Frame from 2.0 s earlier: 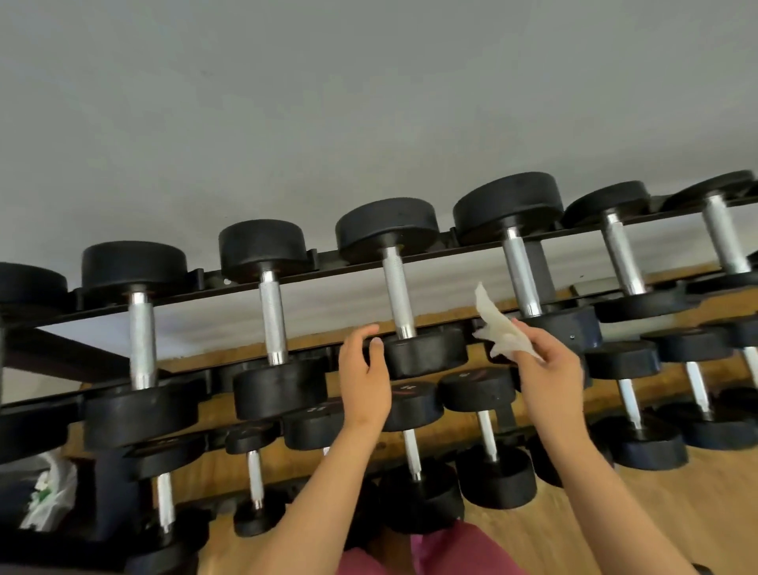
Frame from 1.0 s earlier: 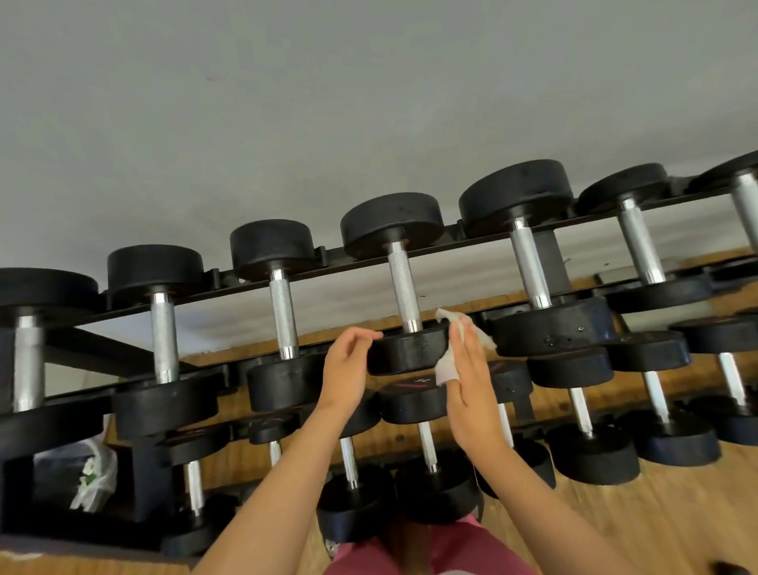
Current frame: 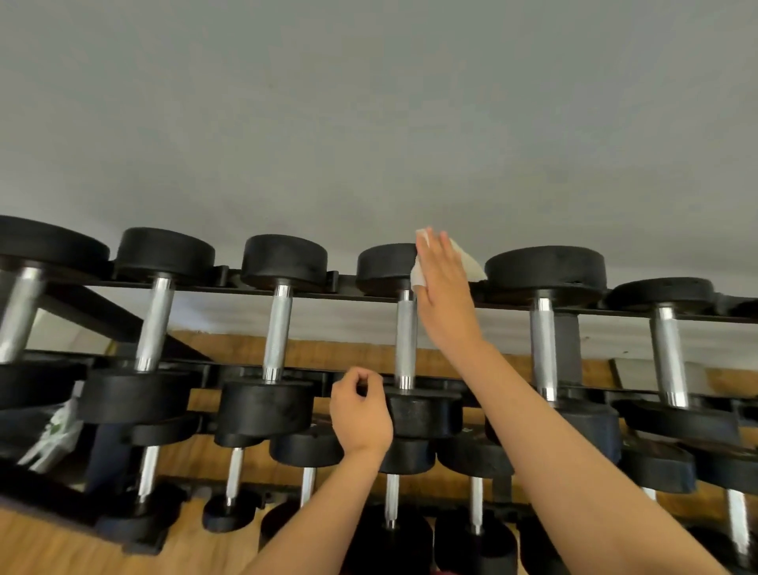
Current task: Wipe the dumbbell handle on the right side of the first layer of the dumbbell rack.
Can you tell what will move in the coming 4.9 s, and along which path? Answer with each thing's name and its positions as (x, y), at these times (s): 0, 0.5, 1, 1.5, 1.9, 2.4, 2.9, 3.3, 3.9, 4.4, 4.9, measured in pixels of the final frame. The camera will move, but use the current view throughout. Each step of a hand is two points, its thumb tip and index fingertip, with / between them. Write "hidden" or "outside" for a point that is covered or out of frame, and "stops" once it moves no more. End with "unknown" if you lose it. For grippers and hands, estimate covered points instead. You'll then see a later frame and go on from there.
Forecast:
white wet wipe: (450, 261) (402, 241) (450, 273) (450, 333) (408, 315) (410, 308) (415, 310) (407, 307) (407, 323) (392, 321) (392, 321)
right hand: (417, 280)/(418, 230) (367, 284)/(352, 254) (437, 294)/(442, 246) (452, 321)/(453, 301) (410, 309)/(419, 299) (412, 301)/(415, 304) (413, 301)/(417, 303) (408, 299)/(415, 301) (407, 314)/(413, 306) (404, 311)/(405, 307) (411, 308)/(408, 313)

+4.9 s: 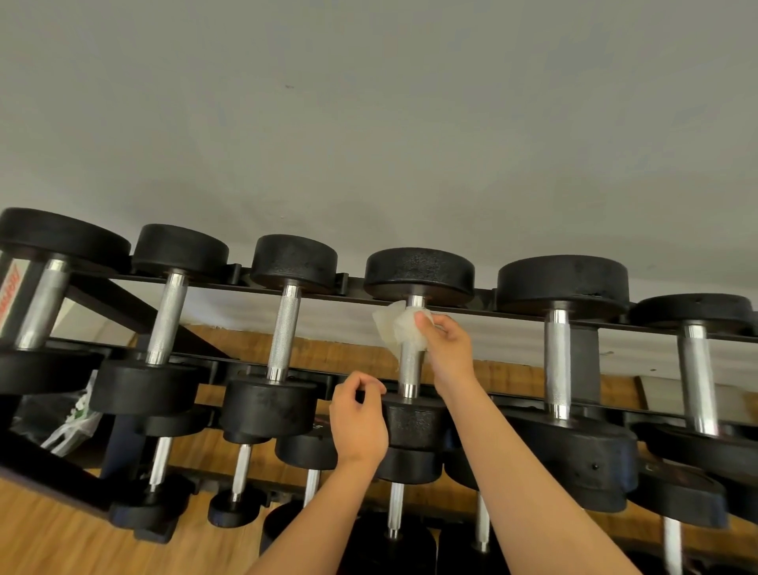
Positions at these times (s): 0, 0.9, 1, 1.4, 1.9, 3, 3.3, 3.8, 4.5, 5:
white wet wipe: (399, 327) (408, 351) (408, 348) (409, 344) (421, 351) (415, 363) (431, 364) (419, 371) (417, 373) (410, 382)
right hand: (418, 314)/(416, 319) (406, 326)/(412, 324) (407, 323)/(409, 326) (416, 321)/(418, 319) (430, 326)/(431, 328) (414, 339)/(417, 333) (431, 347)/(434, 346) (415, 355)/(419, 362) (414, 362)/(420, 376) (406, 384)/(414, 374)

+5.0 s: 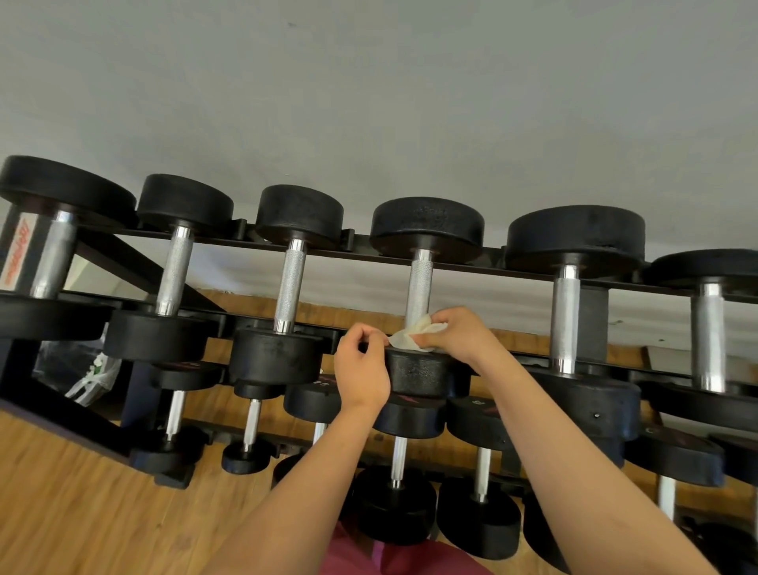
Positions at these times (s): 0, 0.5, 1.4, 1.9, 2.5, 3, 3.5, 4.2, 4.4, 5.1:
white wet wipe: (415, 336) (420, 336) (385, 319) (352, 281) (405, 270) (400, 272) (400, 271) (407, 286) (413, 283) (407, 285)
left hand: (376, 337)/(387, 345) (375, 335)/(386, 343) (386, 332)/(389, 322) (358, 277)/(363, 270) (424, 259)/(418, 263) (417, 258)/(415, 270) (420, 258)/(416, 266) (423, 276)/(421, 278) (427, 268)/(424, 276) (423, 273)/(420, 280)
right hand: (411, 337)/(419, 329) (419, 338)/(426, 325) (380, 324)/(382, 314) (427, 323)/(424, 321) (427, 330)/(419, 335) (428, 332)/(420, 336) stops

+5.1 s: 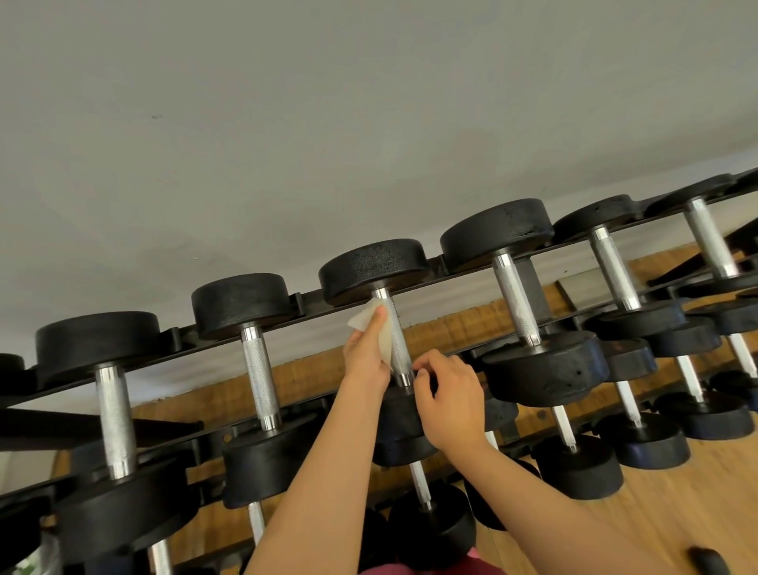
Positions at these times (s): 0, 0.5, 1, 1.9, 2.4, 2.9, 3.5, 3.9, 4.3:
white wet wipe: (375, 326) (375, 331) (385, 332) (385, 324) (367, 325) (389, 325) (392, 330) (387, 325) (386, 325)
left hand: (386, 310)/(384, 315) (376, 317)/(374, 314) (382, 315)/(361, 320) (387, 319)/(369, 309) (371, 320)/(361, 315) (387, 312)/(372, 305) (378, 304)/(380, 326) (386, 303)/(381, 326) (377, 298)/(378, 326)

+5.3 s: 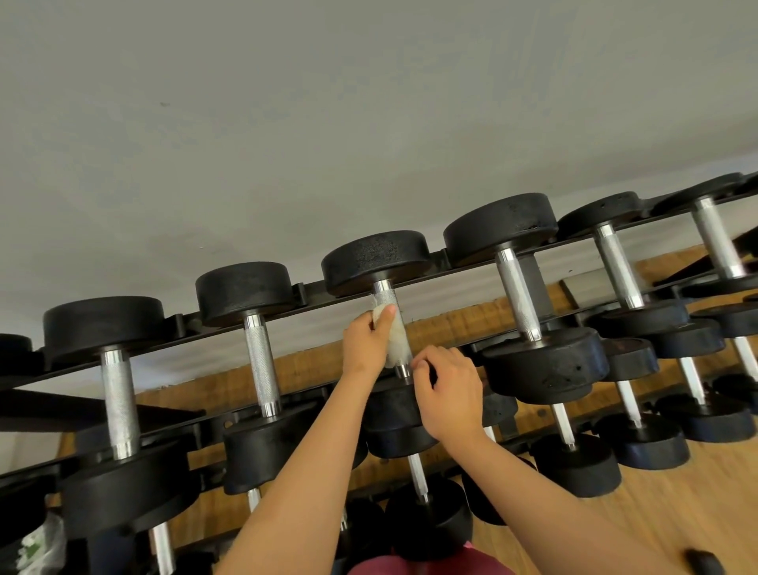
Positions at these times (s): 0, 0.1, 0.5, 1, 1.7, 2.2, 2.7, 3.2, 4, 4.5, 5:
white wet wipe: (393, 336) (395, 333) (394, 337) (386, 339) (388, 348) (383, 344) (369, 340) (394, 344) (400, 352) (386, 355) (398, 353)
left hand: (391, 304)/(393, 326) (395, 300)/(395, 323) (402, 310)/(395, 334) (387, 310)/(386, 335) (398, 335)/(390, 362) (387, 321)/(388, 348) (376, 344)/(364, 337) (372, 327)/(394, 345) (409, 342)/(394, 346) (393, 341)/(383, 343) (408, 343)/(390, 344)

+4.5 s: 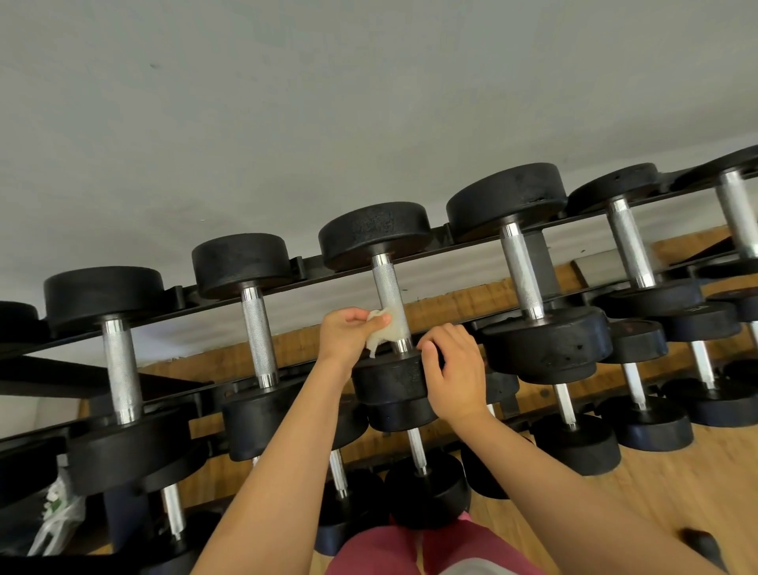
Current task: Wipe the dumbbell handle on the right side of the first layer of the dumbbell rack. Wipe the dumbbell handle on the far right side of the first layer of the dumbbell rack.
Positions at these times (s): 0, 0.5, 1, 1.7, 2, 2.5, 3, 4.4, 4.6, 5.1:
white wet wipe: (384, 331) (395, 329) (389, 340) (383, 342) (387, 341) (389, 322) (390, 333) (564, 353) (587, 320) (601, 329)
left hand: (390, 316)/(381, 319) (405, 318)/(388, 320) (402, 338)/(389, 336) (398, 345)/(379, 338) (399, 345)/(368, 336) (396, 308)/(386, 308) (402, 327)/(389, 323) (569, 368)/(556, 332) (597, 353)/(588, 311) (595, 356)/(591, 309)
right hand: (429, 339)/(421, 351) (430, 338)/(422, 350) (430, 338)/(422, 350) (430, 338)/(421, 351) (430, 338)/(422, 351) (430, 338)/(422, 350) (430, 338)/(421, 349) (639, 356)/(632, 328) (632, 341)/(614, 315) (595, 352)/(597, 320)

